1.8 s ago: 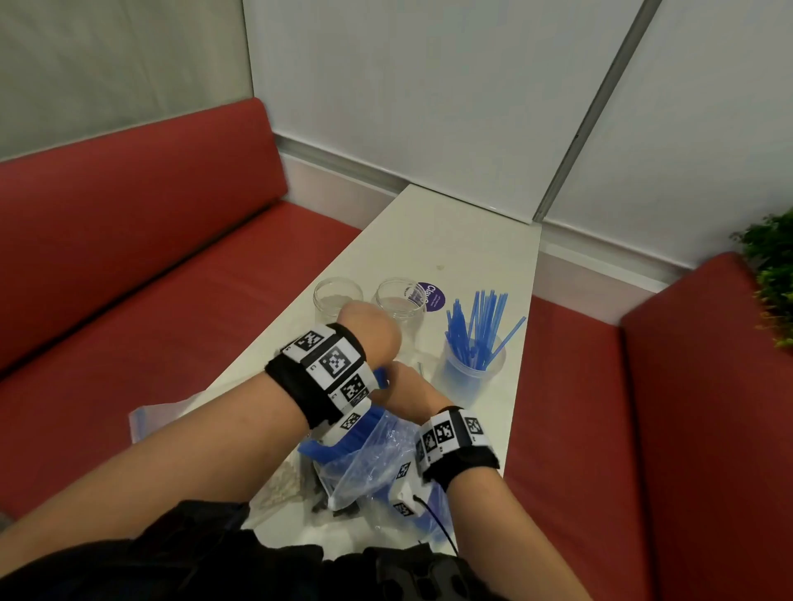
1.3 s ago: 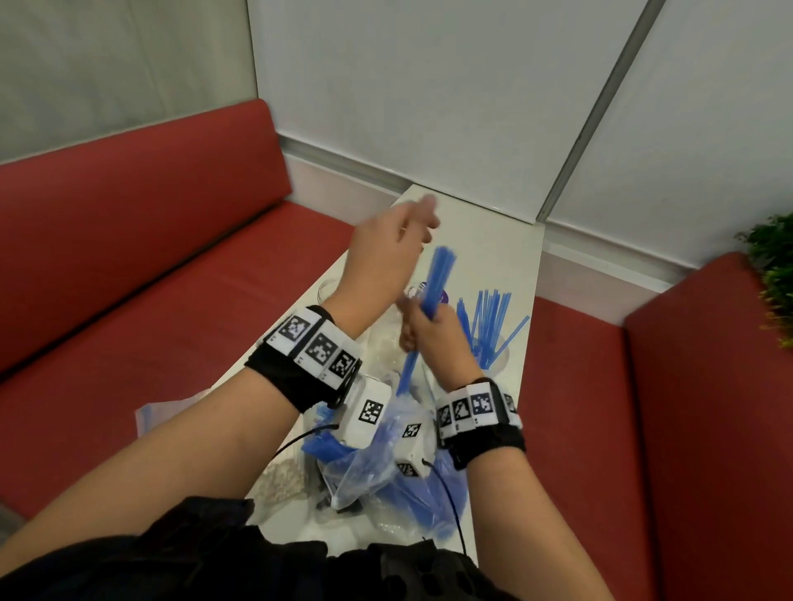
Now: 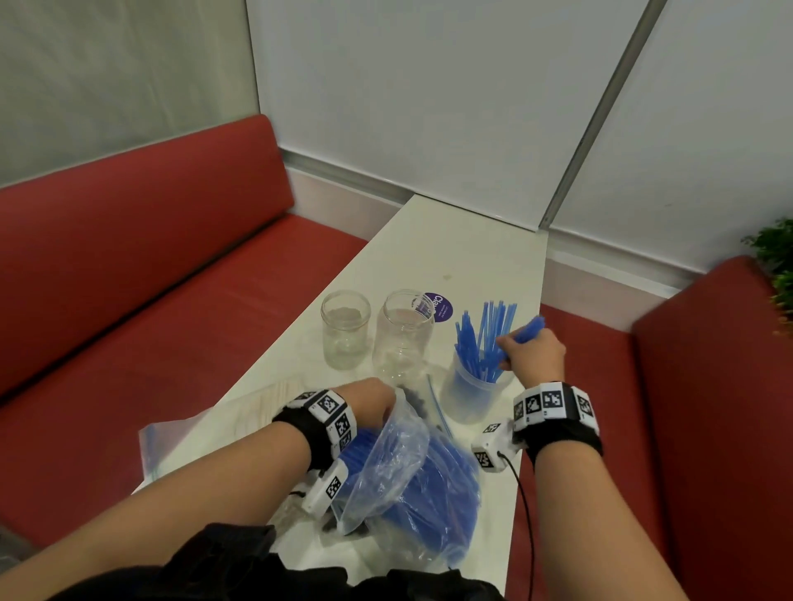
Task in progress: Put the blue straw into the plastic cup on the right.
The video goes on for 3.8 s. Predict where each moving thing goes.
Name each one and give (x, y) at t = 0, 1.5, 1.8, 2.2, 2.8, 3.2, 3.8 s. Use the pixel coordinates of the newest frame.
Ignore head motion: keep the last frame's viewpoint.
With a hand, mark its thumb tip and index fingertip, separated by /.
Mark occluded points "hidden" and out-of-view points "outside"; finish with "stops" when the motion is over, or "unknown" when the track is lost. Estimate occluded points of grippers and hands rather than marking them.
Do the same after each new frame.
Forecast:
bunch of blue straws: hidden (399, 386) (410, 368) (469, 295) (476, 281) (477, 308) (499, 348)
left hand: (381, 421)/(380, 415) (419, 361)/(401, 354) (478, 327)/(438, 338) (406, 252)/(429, 288) (427, 333)/(436, 347) (416, 329)/(414, 347) (389, 402)/(398, 410)
right hand: (504, 337)/(509, 343) (377, 391)/(376, 399) (378, 350)/(392, 368) (440, 251)/(458, 290) (450, 248)/(453, 258) (475, 288)/(474, 289) (495, 331)/(503, 336)

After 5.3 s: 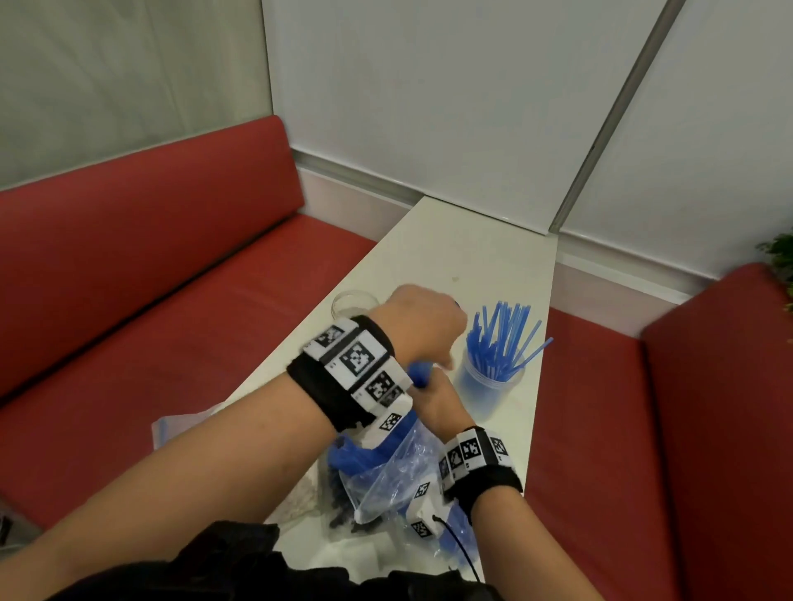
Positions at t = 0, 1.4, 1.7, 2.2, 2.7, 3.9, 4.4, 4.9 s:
bunch of blue straws: (420, 375) (500, 267) (478, 279) (547, 272) (510, 342) hidden hidden hidden
bunch of blue straws: hidden hidden hidden hidden hidden hidden (414, 391) (446, 340)
left hand: (452, 349)/(430, 342) (447, 313)/(449, 335) (419, 314)/(418, 329) (419, 344)/(421, 359) (398, 425)/(404, 420) (388, 404)/(388, 392) (409, 392)/(393, 379) (484, 241)/(488, 261)
right hand: (386, 375)/(392, 388) (464, 231)/(485, 276) (448, 259)/(457, 277) (535, 256)/(537, 262) (503, 328)/(505, 339) (431, 369)/(415, 348) (393, 387)/(390, 396) (428, 313)/(436, 332)

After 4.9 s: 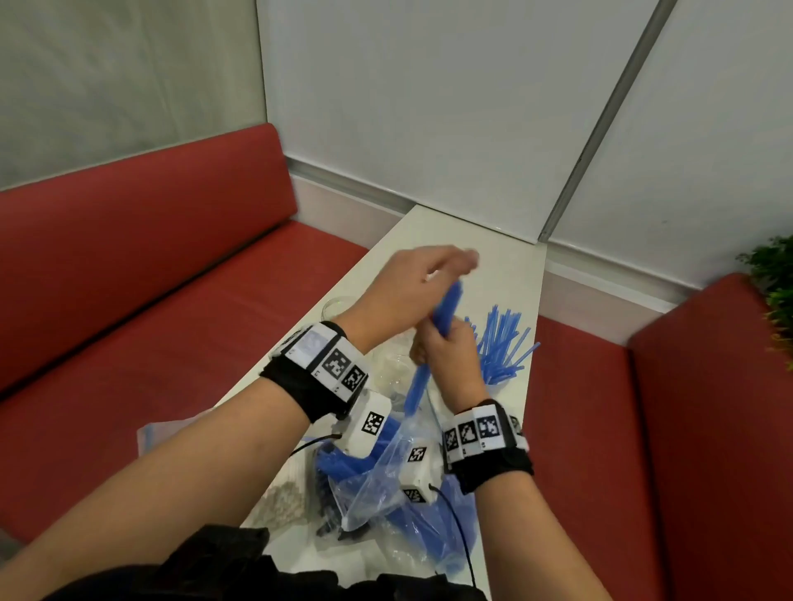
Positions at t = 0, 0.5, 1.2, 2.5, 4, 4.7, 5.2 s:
bunch of blue straws: (432, 346) (479, 286) (509, 286) hidden hidden hidden hidden
bunch of blue straws: hidden hidden hidden hidden (409, 362) (471, 276) (458, 277)
left hand: (468, 249)/(473, 269) (430, 324)/(445, 349) (398, 346)/(402, 364) (378, 433)/(385, 433) (474, 338)/(426, 334) (402, 295)/(430, 328) (423, 321)/(441, 332)
right hand: (415, 319)/(422, 338) (456, 246)/(469, 285) (514, 259)/(515, 272) (476, 333)/(505, 318) (379, 350)/(395, 357) (436, 226)/(465, 268) (418, 248)/(436, 279)

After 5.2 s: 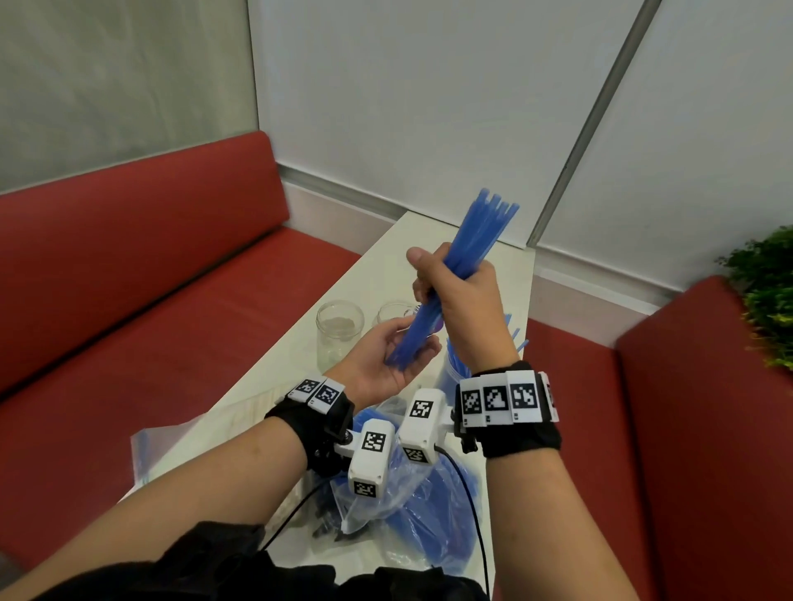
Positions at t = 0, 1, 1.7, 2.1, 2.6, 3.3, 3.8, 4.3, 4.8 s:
bunch of blue straws: (451, 279) (451, 296) (485, 344) hidden hidden hidden hidden hidden hidden
bunch of blue straws: hidden hidden hidden hidden hidden (427, 360) (476, 275) (457, 309) (537, 286)
left hand: (417, 322)/(435, 332) (395, 324)/(400, 345) (391, 449)/(394, 432) (376, 429)/(372, 432) (374, 392)/(370, 386) (463, 262)/(468, 279) (433, 329)/(445, 345) (403, 338)/(397, 347) (386, 380)/(389, 385)
right hand: (413, 250)/(430, 280) (449, 276)/(451, 277) (478, 329)/(485, 332) (449, 336)/(473, 317) (389, 403)/(386, 356) (404, 334)/(417, 349) (451, 230)/(476, 271) (455, 293)/(453, 301) (541, 269)/(540, 274)

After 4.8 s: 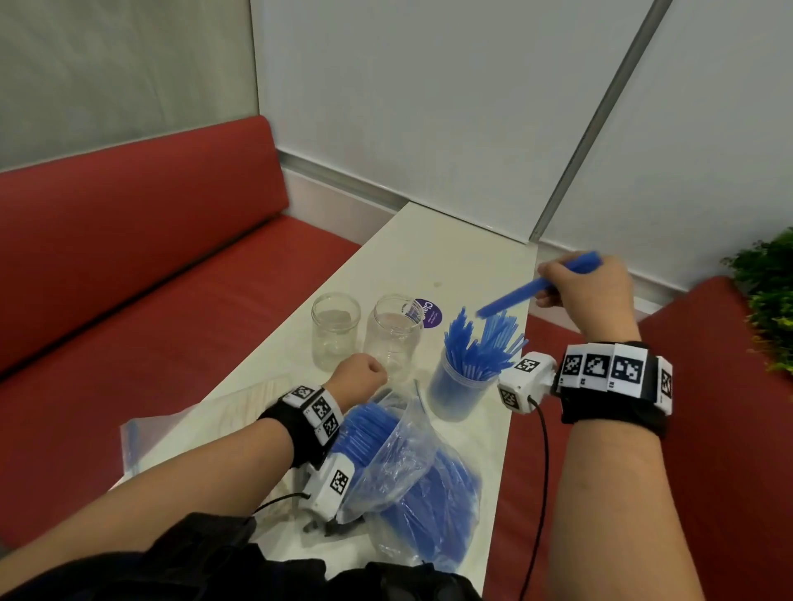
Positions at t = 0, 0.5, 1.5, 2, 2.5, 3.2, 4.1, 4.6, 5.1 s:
bunch of blue straws: hidden hidden (392, 392) (419, 361) (481, 283) (475, 306) (491, 327) hidden hidden
left hand: (381, 376)/(384, 381) (389, 436)/(397, 423) (378, 370)/(370, 366) (458, 253)/(466, 265) (429, 327)/(435, 352) (427, 329)/(424, 347) (395, 390)/(398, 398) (376, 430)/(381, 427) (378, 405)/(378, 403)
right hand: (544, 268)/(542, 272) (480, 308)/(498, 292) (368, 409)/(373, 397) (391, 335)/(404, 353) (461, 245)/(474, 278) (460, 269)/(474, 305) (491, 314)/(494, 325) (465, 305)/(473, 287) (468, 315)/(493, 290)

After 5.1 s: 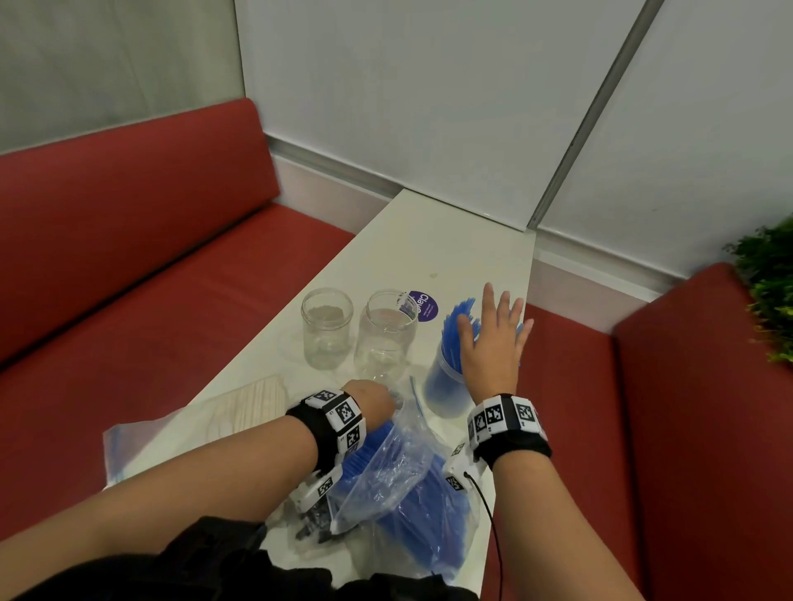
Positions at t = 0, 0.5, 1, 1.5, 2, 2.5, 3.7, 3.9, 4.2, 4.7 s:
bunch of blue straws: hidden (395, 397) (422, 365) (480, 267) (478, 299) (502, 312) hidden hidden hidden hidden
bunch of blue straws: hidden hidden hidden hidden hidden hidden (403, 395) (409, 370) (413, 367) (485, 275)
left hand: (372, 408)/(372, 405) (389, 369)/(382, 367) (461, 257)/(476, 271) (428, 323)/(437, 344) (425, 316)/(418, 335) (399, 386)/(400, 393) (389, 371)/(383, 368) (444, 338)/(429, 324) (495, 264)/(434, 291) (410, 263)/(433, 304)
right hand: (465, 314)/(490, 286) (365, 405)/(364, 408) (403, 327)/(411, 353) (457, 209)/(468, 257) (465, 276)/(465, 290) (502, 286)/(503, 297) (374, 409)/(377, 397) (376, 374)/(383, 382) (387, 340)/(401, 370) (470, 212)/(475, 265)

